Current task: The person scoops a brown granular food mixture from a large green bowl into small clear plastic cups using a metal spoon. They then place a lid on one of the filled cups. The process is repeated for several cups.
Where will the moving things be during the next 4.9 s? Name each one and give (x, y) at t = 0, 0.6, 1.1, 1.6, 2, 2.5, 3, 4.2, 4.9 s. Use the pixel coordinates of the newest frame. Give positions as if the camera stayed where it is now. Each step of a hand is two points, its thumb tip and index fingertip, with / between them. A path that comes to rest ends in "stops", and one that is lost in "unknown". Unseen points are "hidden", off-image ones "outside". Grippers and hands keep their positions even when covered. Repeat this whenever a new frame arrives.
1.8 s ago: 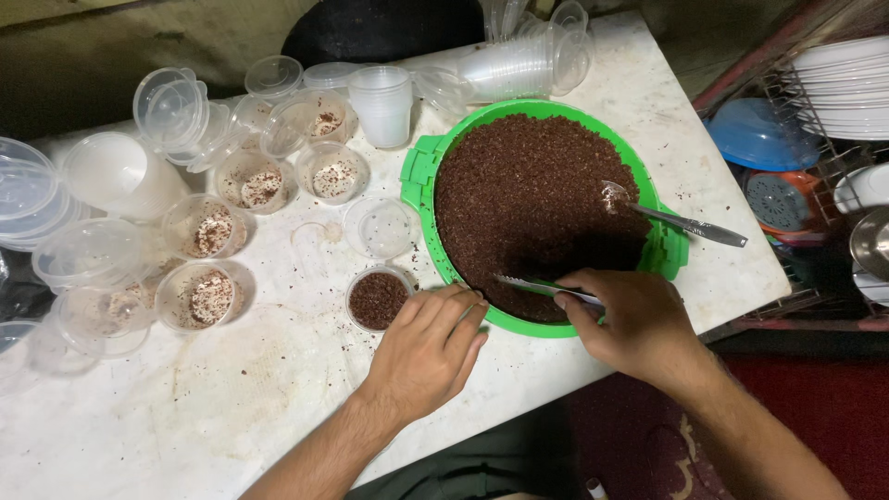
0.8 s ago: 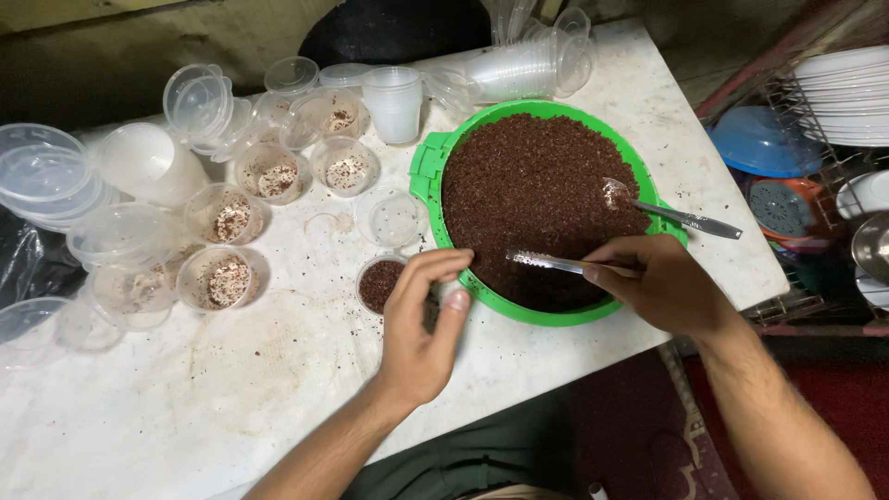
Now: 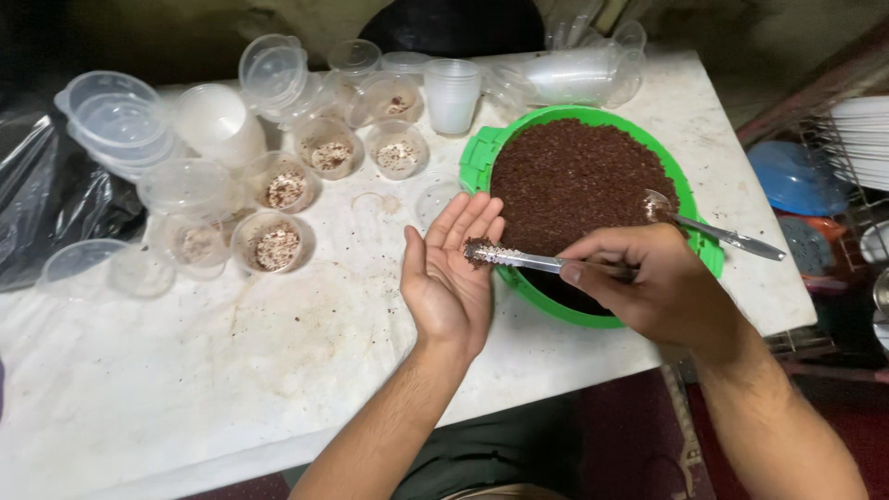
small serrated metal tongs: (547, 262) (482, 277) (485, 264) (483, 280) (475, 268) (488, 259) (490, 259) (493, 280) (471, 275)
left hand: (409, 226)/(467, 196) (334, 248)/(395, 202) (415, 309)/(398, 228) (429, 302)/(404, 229) (435, 301)/(404, 229) stops
right hand: (563, 274)/(556, 276) (493, 286)/(489, 266) (508, 270)/(500, 262) (499, 284)/(485, 276) (495, 272)/(484, 263) (508, 263)/(502, 256) (510, 260)/(509, 260) (515, 279)/(508, 280) (492, 273)/(492, 281)

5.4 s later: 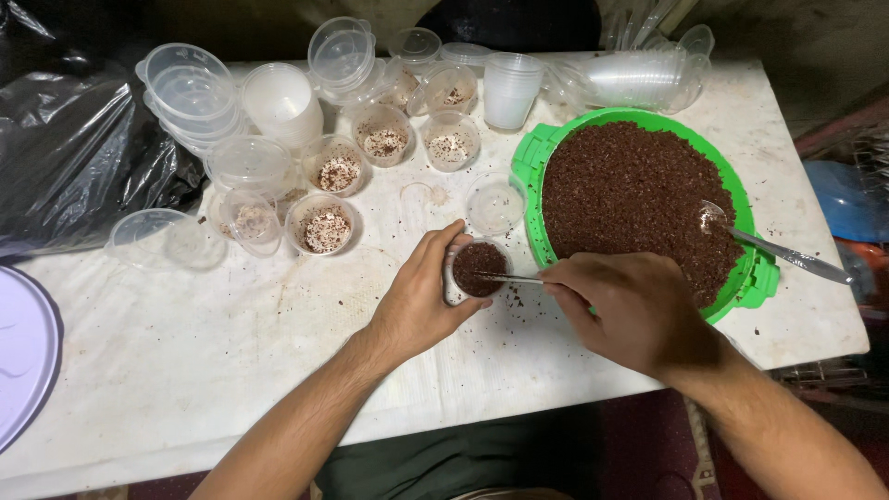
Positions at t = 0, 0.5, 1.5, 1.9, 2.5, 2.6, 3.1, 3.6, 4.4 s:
small serrated metal tongs: (532, 281) (528, 289) (549, 278) (550, 281) (526, 277) (526, 272) (547, 269) (529, 265) (549, 263)
right hand: (556, 283)/(551, 285) (548, 291)/(546, 294) (573, 277)/(573, 286) (577, 283)/(577, 289) (547, 277)/(550, 284) (549, 274)/(554, 285) (570, 271)/(581, 288) (551, 268)/(559, 284) (569, 269)/(584, 281)

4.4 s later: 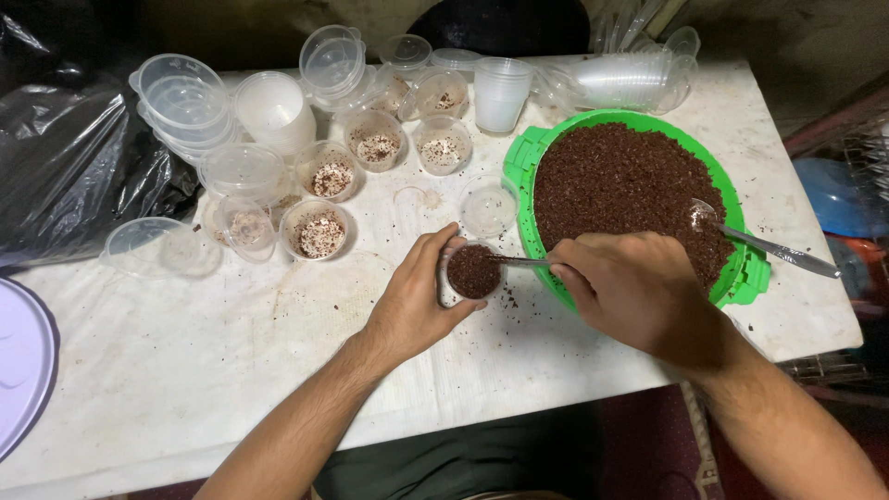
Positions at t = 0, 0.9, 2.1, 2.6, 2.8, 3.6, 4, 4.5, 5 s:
small serrated metal tongs: (540, 262) (536, 258) (524, 299) (524, 297) (520, 301) (522, 295) (522, 285) (521, 299) (587, 282)
right hand: (560, 268)/(575, 280) (556, 261)/(569, 276) (529, 326)/(538, 300) (533, 329)/(542, 302) (525, 326)/(533, 303) (528, 328)/(536, 298) (536, 317)/(538, 303) (526, 320)/(532, 308) (599, 314)/(608, 295)

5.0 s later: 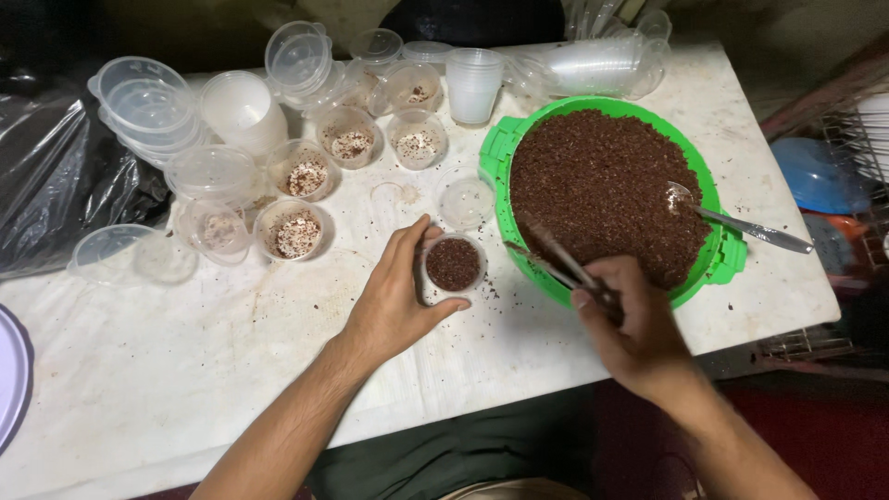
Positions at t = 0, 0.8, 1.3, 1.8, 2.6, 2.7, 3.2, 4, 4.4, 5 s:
small serrated metal tongs: (567, 271) (641, 271) (648, 276) (644, 276) (640, 273) (635, 273) (636, 270) (655, 256) stops
left hand: (464, 304)/(426, 220) (577, 318)/(568, 307) (575, 322)/(561, 314) (573, 322)/(559, 315) (576, 320)/(563, 312) (577, 320)/(563, 312) (575, 320)/(561, 312) (576, 321)/(562, 313) (576, 320)/(565, 311) (607, 316)/(601, 308)
right hand: (579, 302)/(588, 283) (653, 286)/(663, 279) (667, 286)/(674, 293) (662, 292)/(673, 283) (656, 288)/(666, 278) (643, 285)/(658, 275) (652, 277)/(649, 279) (671, 262)/(672, 276) stops

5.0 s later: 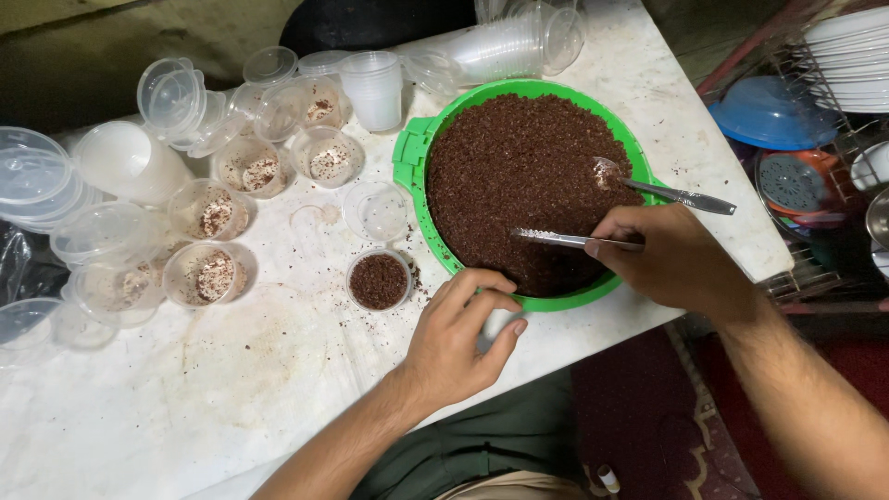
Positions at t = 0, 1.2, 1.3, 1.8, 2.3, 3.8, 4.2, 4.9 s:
small serrated metal tongs: (576, 242) (592, 240) (588, 240) (598, 225) (545, 255) (424, 285) (435, 271) (433, 271)
left hand: (521, 316)/(514, 308) (514, 314)/(508, 309) (512, 307)/(508, 296) (450, 210)/(478, 187) (383, 218)/(440, 193) (382, 312)/(343, 246) stops
right hand: (593, 243)/(597, 259) (605, 244)/(611, 249) (601, 242)/(604, 258) (617, 226)/(624, 247) (560, 259)/(569, 280) (444, 284)/(437, 284) (455, 274)/(453, 269) (451, 276)/(451, 273)

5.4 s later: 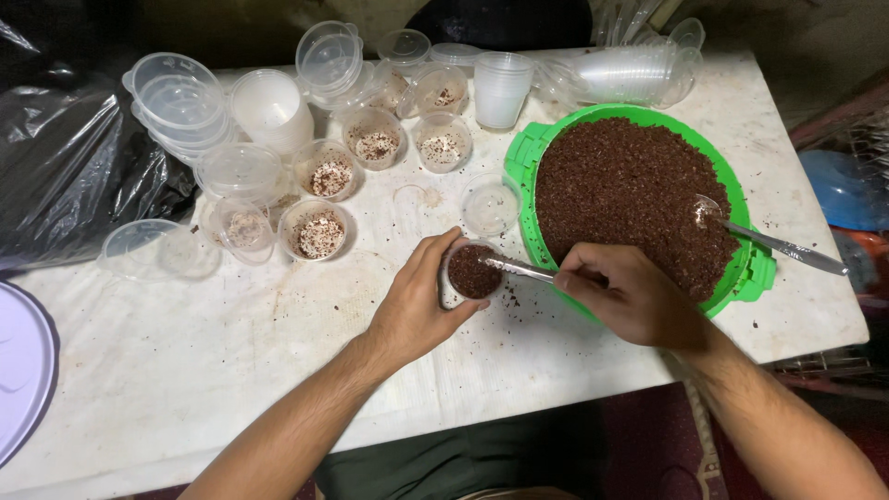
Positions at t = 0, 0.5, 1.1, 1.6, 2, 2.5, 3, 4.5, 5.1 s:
small serrated metal tongs: (540, 274) (547, 276) (556, 276) (546, 277) (532, 265) (532, 260) (542, 263) (524, 283) (520, 280)
right hand: (562, 279)/(561, 290) (566, 276)/(569, 295) (579, 283)/(580, 291) (568, 283)/(569, 286) (551, 271)/(554, 276) (556, 267)/(562, 275) (567, 272)/(572, 278) (548, 280)/(548, 299) (538, 277)/(546, 295)

